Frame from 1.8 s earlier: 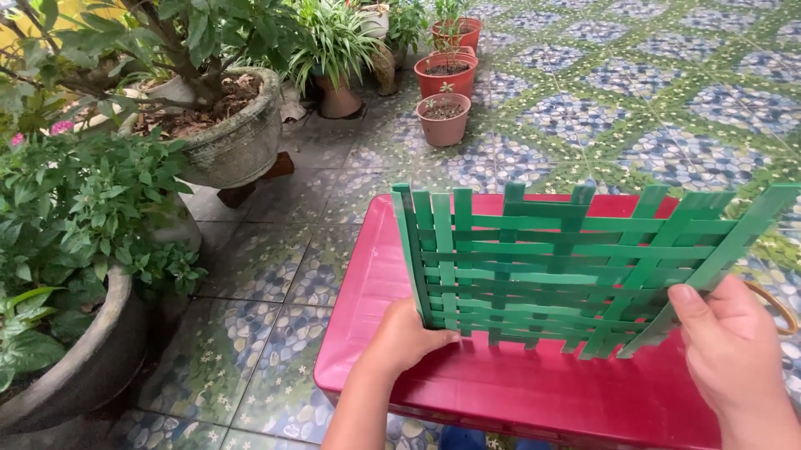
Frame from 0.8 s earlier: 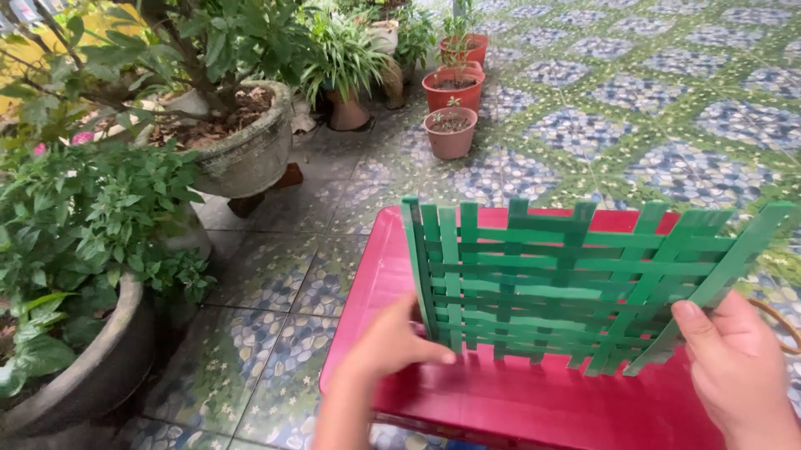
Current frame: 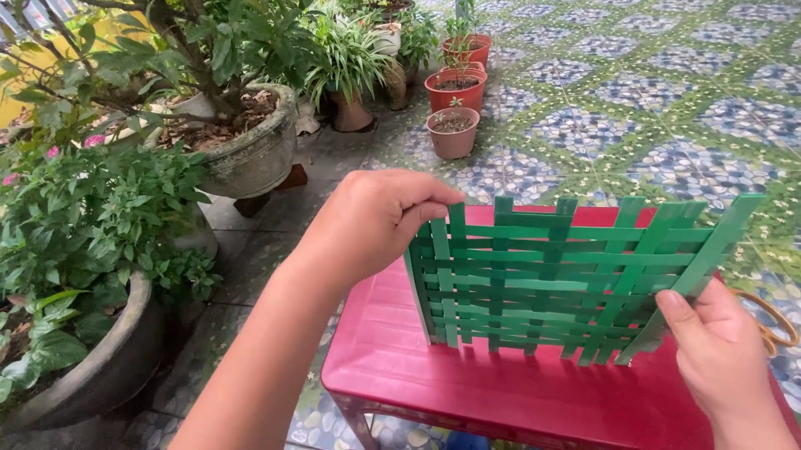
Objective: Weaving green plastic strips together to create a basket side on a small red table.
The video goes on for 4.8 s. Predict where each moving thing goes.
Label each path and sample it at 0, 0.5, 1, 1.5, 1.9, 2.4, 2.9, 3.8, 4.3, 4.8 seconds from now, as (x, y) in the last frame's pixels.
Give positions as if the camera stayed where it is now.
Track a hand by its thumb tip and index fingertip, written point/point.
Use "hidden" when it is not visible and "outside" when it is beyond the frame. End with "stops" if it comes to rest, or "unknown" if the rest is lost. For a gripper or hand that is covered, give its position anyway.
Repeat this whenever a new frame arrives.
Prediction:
green woven plastic strip panel: (556, 284) (554, 282) (555, 282) (551, 278) (552, 279) (555, 277) (559, 277) (551, 269) (510, 263) (554, 295)
left hand: (437, 205)/(456, 202) (462, 205)/(469, 208) (455, 206)/(460, 209) (462, 350)/(452, 320) (469, 343)/(466, 321) (469, 343)/(468, 321) (473, 341)/(473, 320) (442, 339)/(439, 312) (409, 235)/(401, 222) (439, 247)/(434, 232)
right hand: (666, 294)/(654, 269) (668, 294)/(655, 265) (668, 294)/(652, 266) (667, 292)/(655, 265) (670, 292)/(656, 263) (674, 289)/(661, 263) (677, 289)/(663, 263) (686, 290)/(688, 275) (641, 319)/(653, 304) (709, 274)/(719, 236)

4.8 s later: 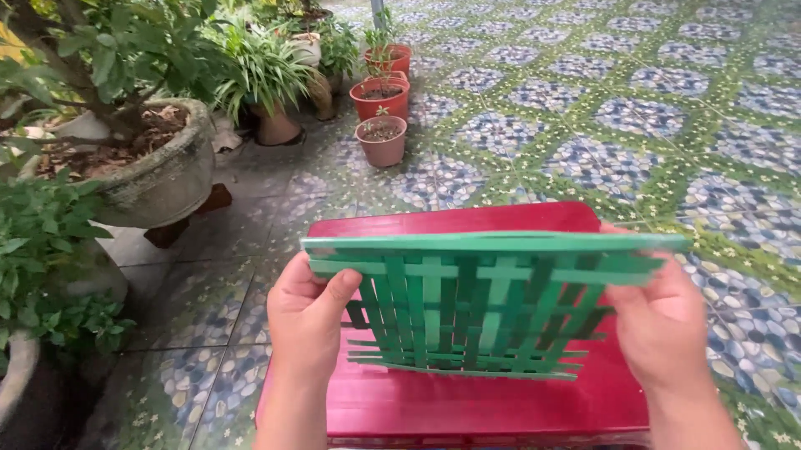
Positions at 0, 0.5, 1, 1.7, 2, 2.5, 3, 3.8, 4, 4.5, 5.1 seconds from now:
left hand: (358, 272)/(352, 255) (355, 278)/(347, 259) (354, 281)/(350, 265) (352, 281)/(351, 268) (351, 280)/(351, 264) (352, 279)/(352, 274) (351, 282)/(355, 270) (347, 281)/(354, 275) (346, 282)/(355, 268) (345, 288)/(354, 269) (346, 295)/(354, 275)
right hand: (605, 267)/(609, 231) (629, 291)/(623, 259) (628, 282)/(618, 267) (638, 271)/(634, 277) (634, 272)/(628, 280) (633, 274)/(631, 273) (623, 281)/(621, 276) (622, 276)/(612, 263) (623, 279)/(608, 264) (617, 283)/(605, 274) (616, 287)/(607, 278)

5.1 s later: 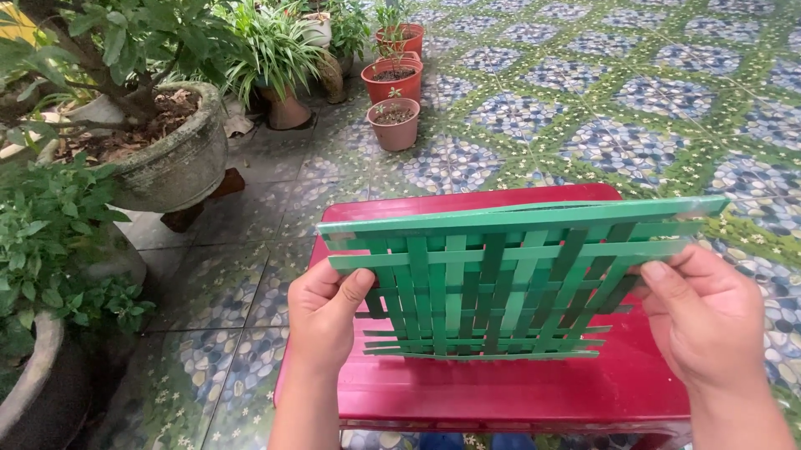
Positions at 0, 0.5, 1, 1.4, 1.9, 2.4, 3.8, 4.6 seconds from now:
left hand: (369, 274)/(376, 254) (368, 278)/(374, 259) (367, 282)/(376, 265) (367, 286)/(376, 266) (366, 290)/(375, 269) (379, 288)/(383, 283) (381, 295)/(381, 291) (361, 260)/(367, 258)
right hand: (652, 269)/(643, 259) (656, 265)/(644, 247) (655, 265)/(647, 252) (651, 269)/(643, 261) (645, 271)/(639, 263) (638, 278)/(635, 256) (623, 287)/(622, 276) (664, 252)/(662, 232)

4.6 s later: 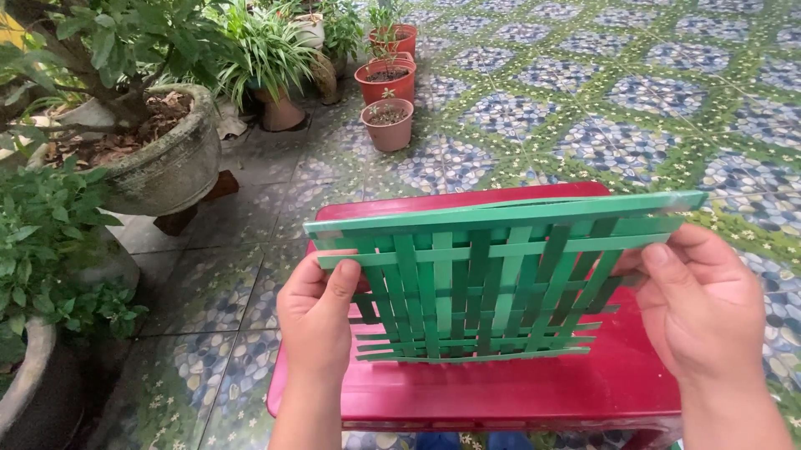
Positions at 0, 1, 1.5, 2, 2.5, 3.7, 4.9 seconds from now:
left hand: (351, 262)/(357, 260) (352, 265)/(360, 262) (355, 268)/(364, 259) (355, 269)/(364, 260) (351, 269)/(362, 265) (359, 279)/(363, 279) (347, 273)/(350, 268)
right hand: (653, 250)/(651, 229) (652, 257)/(652, 257) (646, 262)/(638, 258) (652, 268)/(648, 243) (657, 248)/(647, 252) (634, 260)/(632, 260) (639, 259)/(636, 243)

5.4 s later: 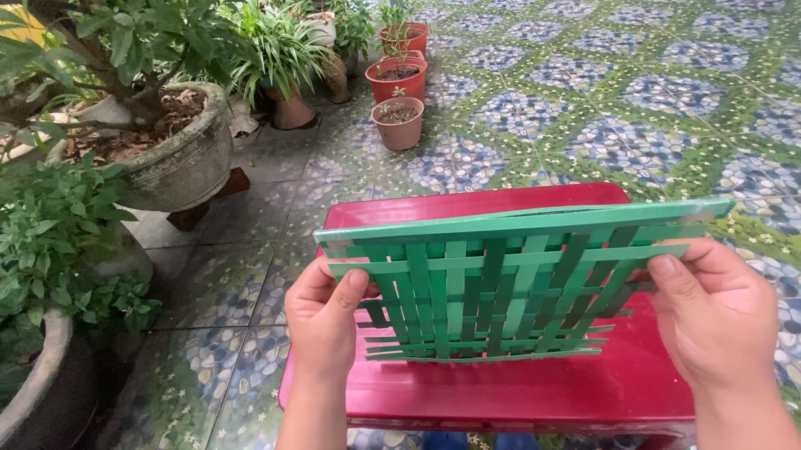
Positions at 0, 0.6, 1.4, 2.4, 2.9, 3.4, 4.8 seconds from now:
green woven plastic strip panel: (494, 286) (493, 288) (495, 288) (493, 266) (496, 266) (503, 262) (499, 272)
left hand: (360, 275)/(360, 278) (348, 275)/(353, 291) (357, 277)/(365, 267) (411, 298)/(410, 291) (403, 322)/(394, 307) (425, 340)/(407, 316) (407, 352)/(404, 335)
right hand: (660, 261)/(653, 249) (679, 258)/(661, 260) (670, 263)/(659, 247) (583, 305)/(579, 285) (573, 315)/(568, 289) (572, 310)/(572, 289) (570, 351)/(582, 342)

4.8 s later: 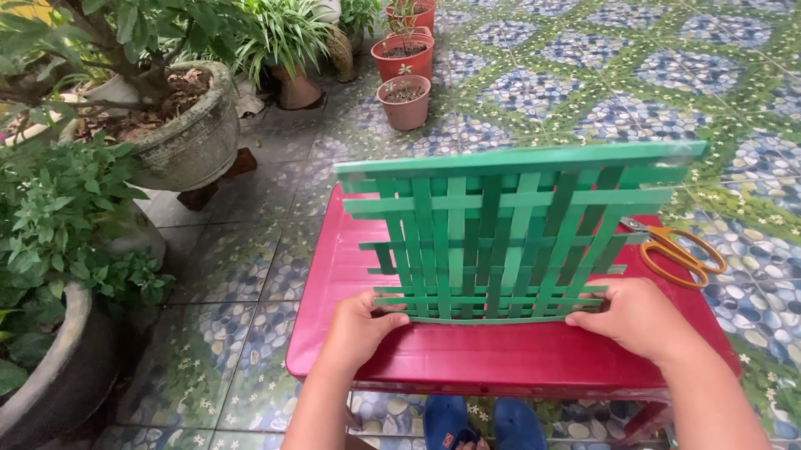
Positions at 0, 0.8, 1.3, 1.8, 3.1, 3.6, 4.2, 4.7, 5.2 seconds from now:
green woven plastic strip panel: (498, 243) (495, 235) (494, 233) (495, 238) (497, 246) (498, 237) (497, 237) (477, 261) (443, 241)
left hand: (407, 318)/(404, 302) (408, 295)/(399, 286) (409, 297)/(402, 283) (407, 298)/(399, 284) (408, 307)/(401, 288) (409, 301)/(407, 293) (313, 241)/(391, 253) (452, 315)/(447, 291) (373, 270)/(376, 269)
right hand: (565, 318)/(577, 311) (564, 318)/(579, 300) (565, 316)/(573, 316) (566, 316)/(568, 309) (568, 312)/(585, 289) (569, 297)/(571, 300) (574, 279)/(581, 283) (478, 309)/(464, 305) (543, 320)/(519, 324)

